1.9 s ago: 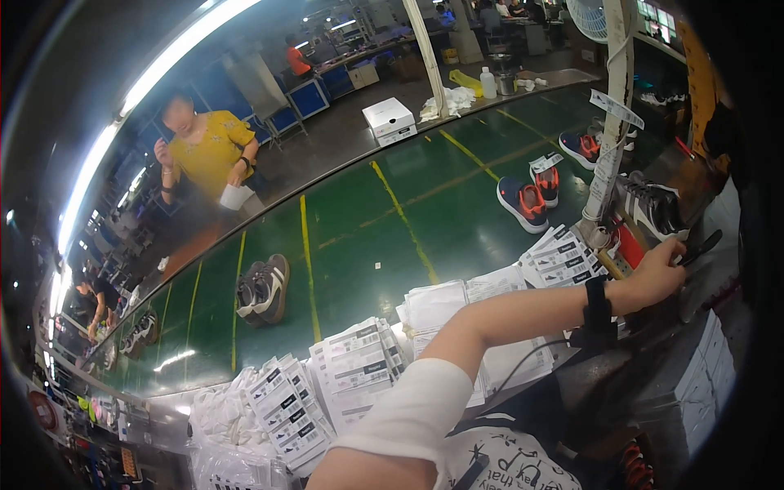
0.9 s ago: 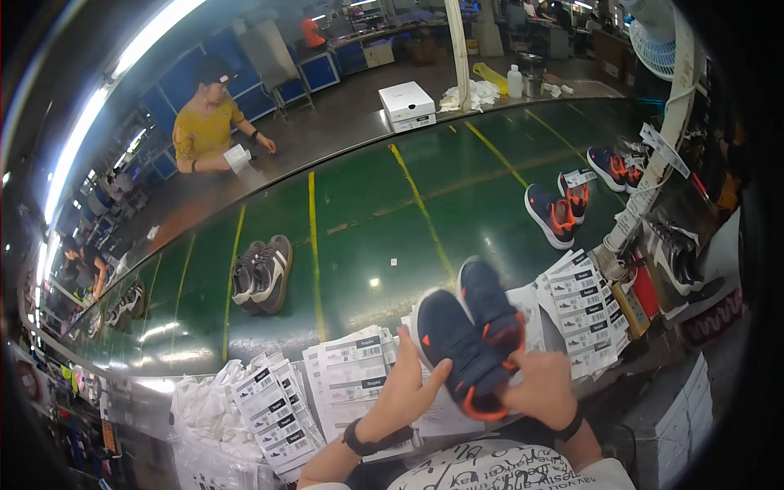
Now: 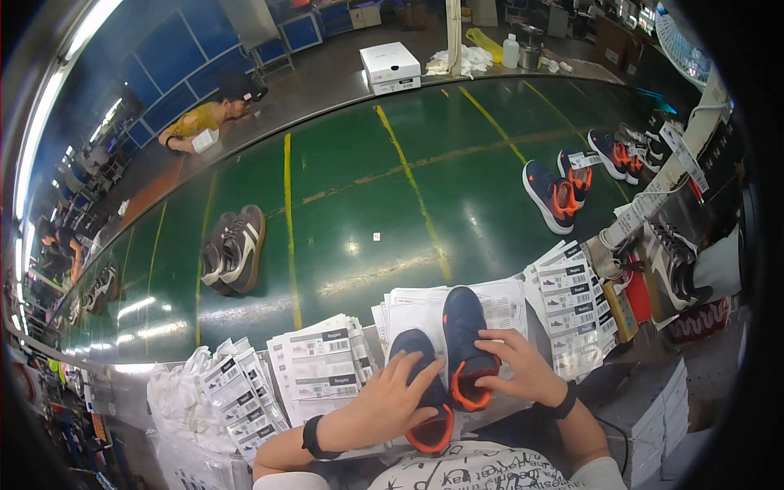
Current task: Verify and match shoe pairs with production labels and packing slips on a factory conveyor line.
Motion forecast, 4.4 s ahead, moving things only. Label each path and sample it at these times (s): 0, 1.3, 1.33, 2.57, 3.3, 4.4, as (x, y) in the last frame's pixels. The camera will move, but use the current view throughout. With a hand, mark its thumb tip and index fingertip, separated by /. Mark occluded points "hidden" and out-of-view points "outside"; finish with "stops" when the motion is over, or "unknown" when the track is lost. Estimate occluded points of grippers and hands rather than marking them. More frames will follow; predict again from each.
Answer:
navy and orange sneaker: (421, 386) (423, 305) (423, 307) (416, 223) (463, 210) (463, 210)
navy and orange sneaker: (468, 347) (455, 321) (455, 321) (489, 222) (499, 199) (499, 199)
small shoe label with black patch: hidden hidden hidden hidden (578, 323) (600, 314)
left hand: (427, 406)/(432, 347) (415, 334)/(409, 332) (413, 333)/(408, 333) (379, 245)/(379, 225) (518, 332)/(535, 303) (570, 322)/(578, 309)
right hand: (480, 383)/(480, 345) (453, 320)/(458, 322) (453, 319)/(458, 322) (494, 238)/(498, 206) (554, 338)/(556, 331) (585, 351)/(597, 331)

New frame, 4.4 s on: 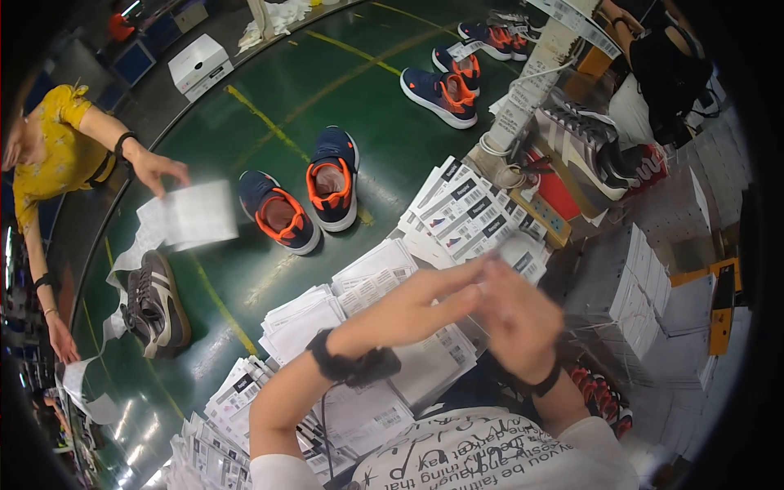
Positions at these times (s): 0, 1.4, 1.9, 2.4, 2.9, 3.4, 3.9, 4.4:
small shoe label with black patch: (511, 254) (525, 113) stops
long strip of white text stickers: (190, 217) (178, 267) (103, 186) (157, 338) (78, 190) (79, 249) (81, 270) (172, 17)
left hand: (467, 291)/(478, 255) (143, 270)/(140, 245) (156, 306)/(154, 260) (93, 300)/(87, 302) (101, 282)/(72, 213) unknown
right hand: (507, 305)/(514, 276) (165, 262)/(153, 229) (42, 107)/(53, 106) outside/(32, 181) (34, 168)/(49, 140) unknown

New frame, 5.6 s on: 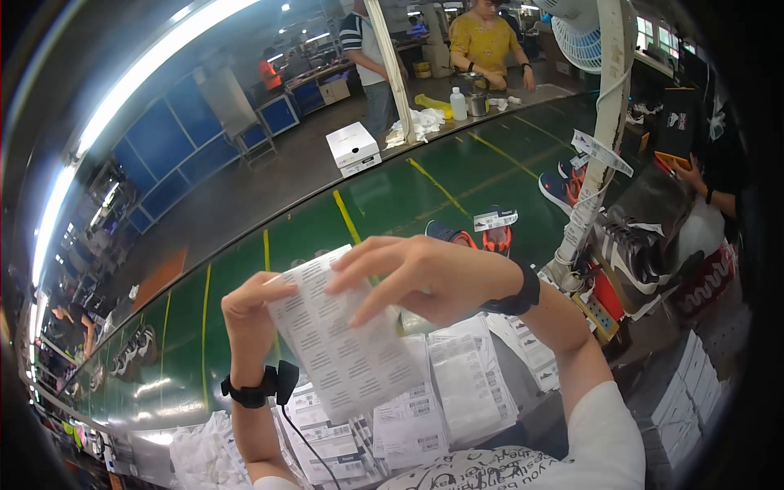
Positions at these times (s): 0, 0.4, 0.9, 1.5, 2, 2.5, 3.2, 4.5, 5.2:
long strip of white text stickers: (343, 331) (349, 289) (368, 229) (338, 266) (342, 174) (358, 32) (422, 39) (369, 235) (373, 294)
left hand: (290, 299)/(294, 287) (281, 257)/(278, 209) (364, 297)/(364, 263) (316, 259)/(329, 234) (351, 261)/(354, 239) (397, 242)/(401, 196) (498, 157)/(394, 102) (354, 227)/(364, 210) (293, 220)/(303, 185)
right hand: (385, 307)/(347, 301) (350, 255)/(336, 231) (367, 191)/(368, 170) (373, 262)/(347, 200) (360, 136)/(360, 106) outside outside (436, 339)/(402, 268) (385, 226)/(366, 231)

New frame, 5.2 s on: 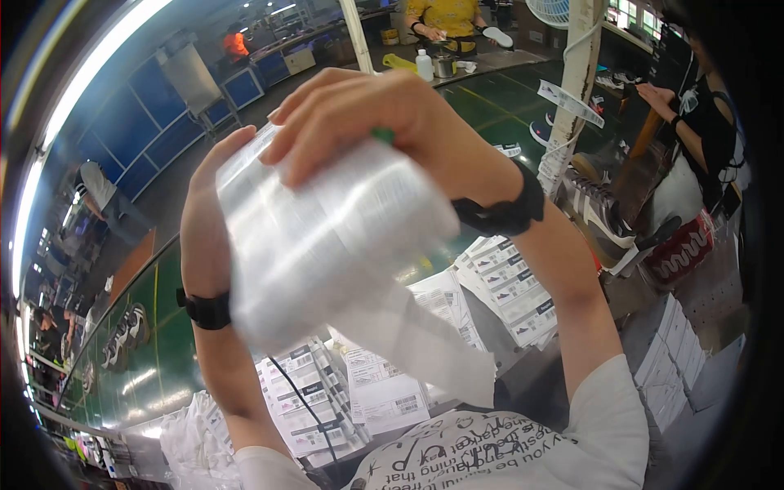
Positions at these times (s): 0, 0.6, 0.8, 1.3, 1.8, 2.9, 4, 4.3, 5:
long strip of white text stickers: (325, 239) (332, 158) (337, 169) (349, 230) (400, 293) (438, 351) (444, 341) stops
left hand: (242, 171)/(253, 136) (328, 195)/(316, 153) (313, 207)/(330, 192) (327, 211)/(324, 187) (422, 350)/(402, 306) (439, 370)/(434, 341) (426, 354)/(418, 314) (428, 358)/(412, 322) (386, 298)/(376, 257)
right hand: (329, 161)/(308, 164) (332, 132)/(323, 122) (346, 154)/(335, 129) (391, 246)/(375, 208) (418, 343)/(419, 314) (456, 319)/(445, 318) (468, 322)/(470, 316) (446, 331)/(452, 307) (451, 334)/(463, 301)

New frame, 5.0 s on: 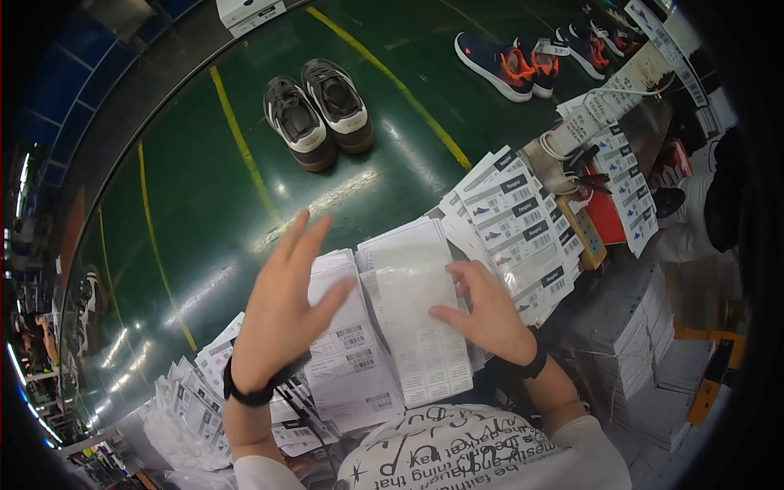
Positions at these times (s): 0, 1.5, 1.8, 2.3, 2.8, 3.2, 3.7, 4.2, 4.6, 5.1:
long strip of white text stickers: (419, 316) (400, 334) (460, 342) (621, 148) (624, 172) (624, 172) hidden hidden hidden hidden
gray sneaker with white stripes: (337, 105) (337, 105) (337, 105) (337, 105) (337, 105) (283, 151) (283, 219) (285, 216) (267, 135) (267, 135)
gray sneaker with white stripes: (298, 122) (298, 122) (298, 122) (298, 122) (298, 122) (298, 122) (298, 122) (298, 122) (257, 169) (239, 183)
left hand: (342, 279)/(322, 215) (383, 365)/(395, 349) (412, 381)/(418, 341) (409, 366)/(408, 331) (288, 255)/(267, 210) (295, 212)/(281, 200) (350, 326)/(318, 314) (343, 319)/(314, 290) (247, 230)/(240, 206) (253, 280)/(247, 279)
right hand: (435, 315)/(451, 267) (430, 366)/(446, 306) (490, 355)/(488, 329) (620, 167)/(617, 150) (653, 136)/(658, 128) (398, 181)/(397, 158) (322, 246)/(300, 220) (306, 208)/(306, 204) (344, 90)/(344, 83) (284, 198)/(268, 159)

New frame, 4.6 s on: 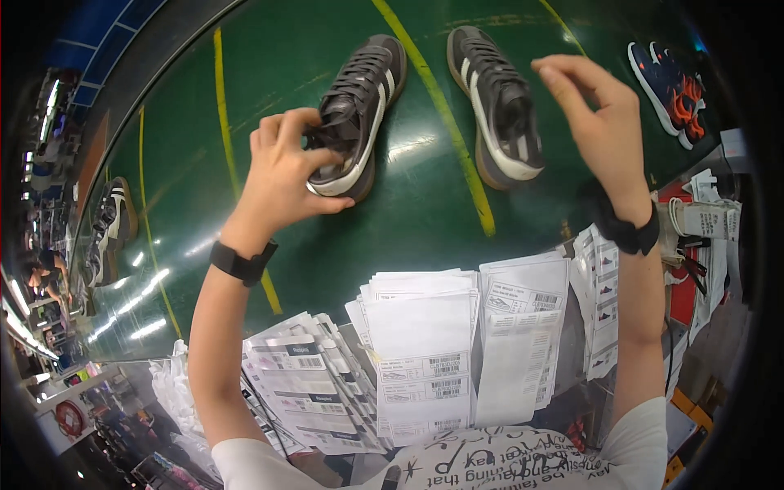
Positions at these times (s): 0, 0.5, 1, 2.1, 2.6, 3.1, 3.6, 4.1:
gray sneaker with white stripes: (356, 119) (349, 147) (372, 286) (388, 193) stops
white barcode label: hidden hidden hidden (414, 393) (414, 393) (409, 391) (411, 409) (565, 253)
left hand: (332, 201)/(327, 167) (359, 304)/(354, 305) (416, 437)/(405, 428) (342, 380)/(347, 358) (343, 424)/(348, 377) (361, 401)/(399, 344) (357, 398)/(394, 341) (372, 394)/(396, 343)
right hand: (546, 71)/(543, 60) (476, 227)/(458, 146) (431, 322)/(413, 269) (498, 359)/(503, 337) (446, 392)/(446, 350) (456, 391)/(449, 368) (435, 428)/(440, 424) (601, 215)/(631, 197)

